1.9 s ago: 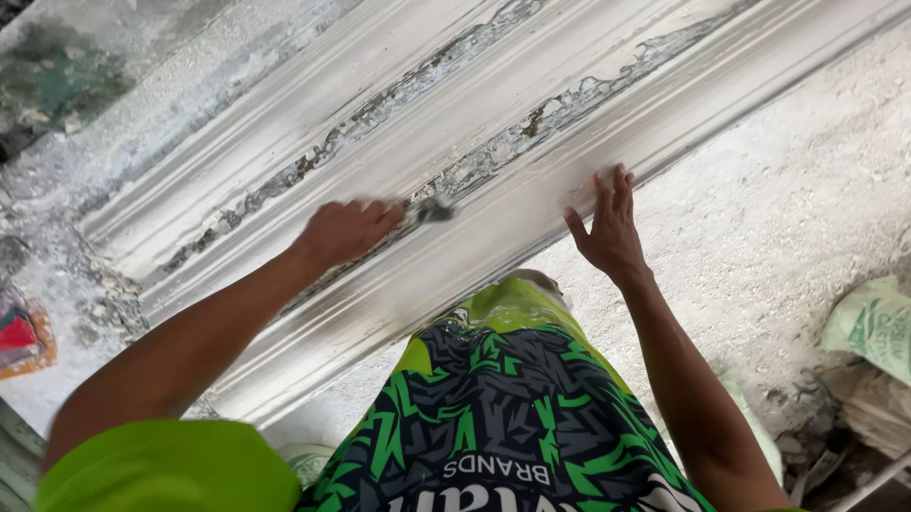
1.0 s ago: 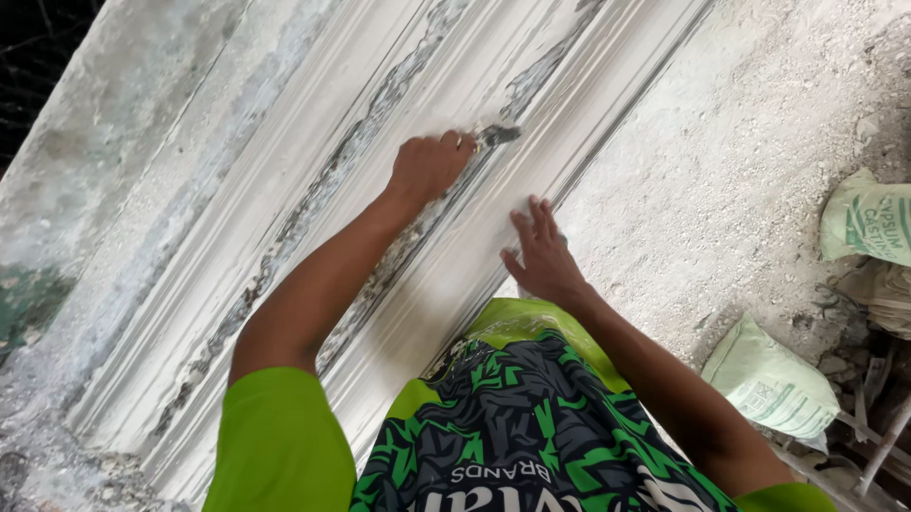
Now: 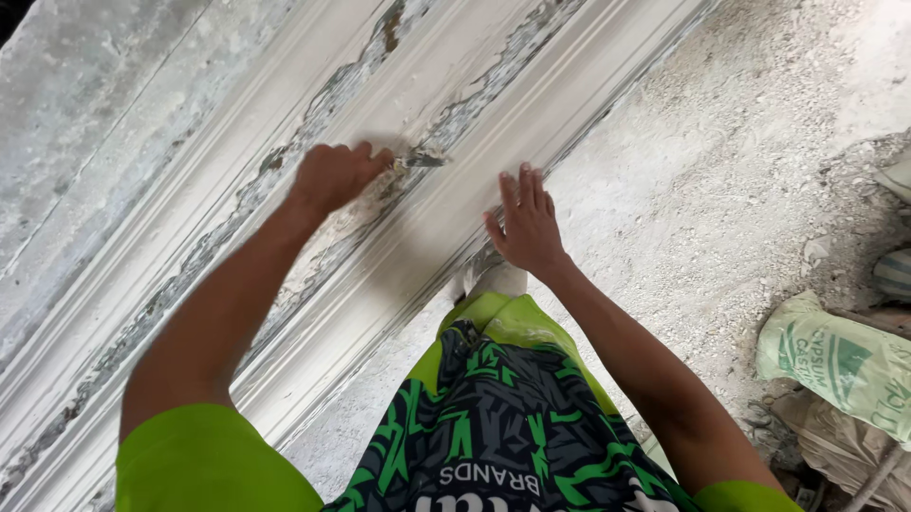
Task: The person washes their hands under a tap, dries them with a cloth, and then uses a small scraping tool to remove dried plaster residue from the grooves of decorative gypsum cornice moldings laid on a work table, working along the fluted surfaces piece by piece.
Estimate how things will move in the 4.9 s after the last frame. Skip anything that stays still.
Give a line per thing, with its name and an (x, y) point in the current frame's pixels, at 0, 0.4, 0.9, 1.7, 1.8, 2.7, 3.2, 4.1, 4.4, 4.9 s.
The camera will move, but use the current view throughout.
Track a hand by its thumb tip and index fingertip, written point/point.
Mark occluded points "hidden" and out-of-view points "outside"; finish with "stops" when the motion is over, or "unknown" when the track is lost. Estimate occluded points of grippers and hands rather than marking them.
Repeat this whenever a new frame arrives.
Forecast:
small metal scraper: (403, 161) (404, 180) (488, 93) (564, 12) (561, 19) outside outside outside outside outside
left hand: (367, 163)/(385, 152) (368, 195)/(393, 171) (452, 111)/(468, 90) (528, 29)/(545, 11) (531, 36)/(548, 13) outside outside outside outside outside
right hand: (489, 216)/(507, 174) (563, 180)/(569, 147) (620, 101)/(628, 59) outside outside outside outside outside outside outside

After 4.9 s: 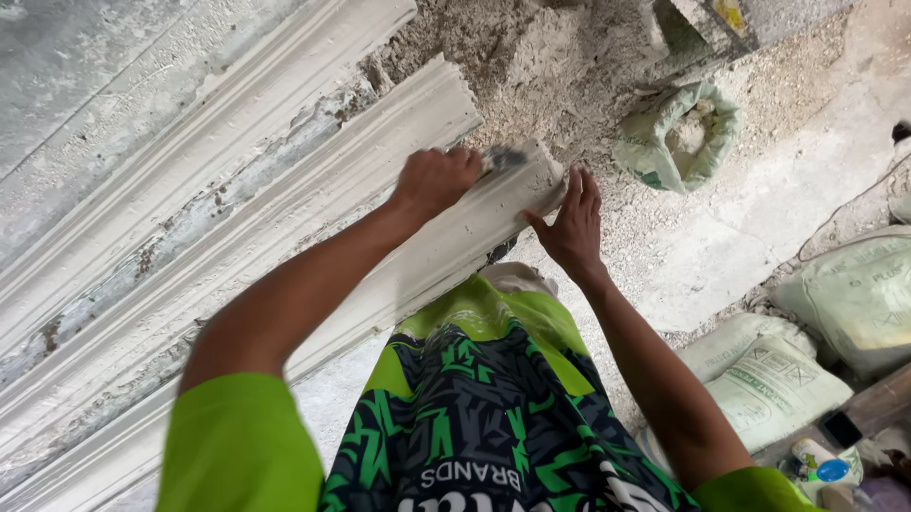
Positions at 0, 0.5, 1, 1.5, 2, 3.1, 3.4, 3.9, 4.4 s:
small metal scraper: (488, 161) (514, 149) (547, 214) (575, 245) (590, 208) (575, 189) (567, 174) (575, 155) (597, 148)
left hand: (455, 166)/(462, 155) (487, 160)/(489, 150) (531, 249)/(535, 237) (461, 241)/(446, 217) (440, 204)/(425, 182) (430, 212)/(415, 191) (433, 216)/(417, 192) stops
right hand: (523, 215)/(576, 167) (527, 215)/(581, 164) (551, 238)/(532, 218) (594, 266)/(585, 241) (605, 222)/(597, 206) (595, 204)/(584, 192) (586, 187)/(576, 178) (588, 166)/(578, 165) (609, 158)/(593, 149)

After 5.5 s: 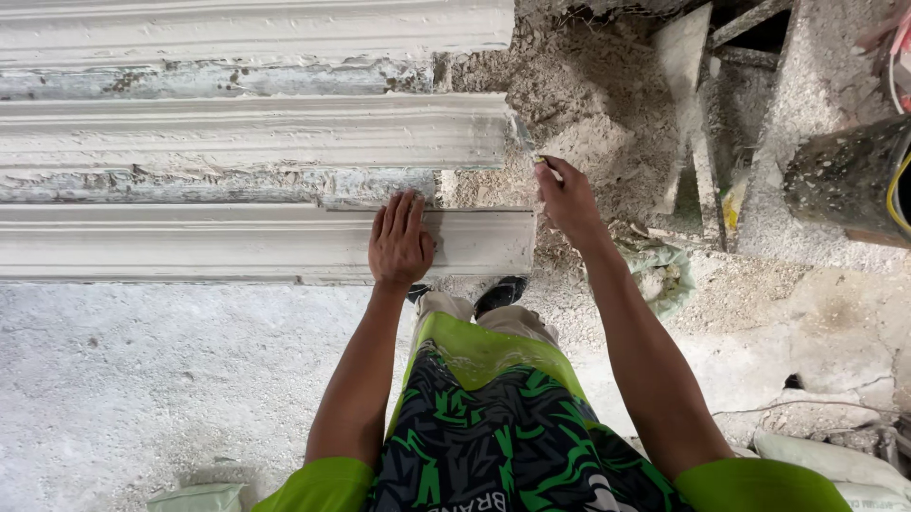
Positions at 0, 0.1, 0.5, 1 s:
small metal scraper: (534, 152) (527, 146) (529, 137) (604, 204)
right hand: (535, 164)/(530, 162) (530, 157)/(523, 158) (530, 144)/(524, 142) (602, 207)/(598, 210)

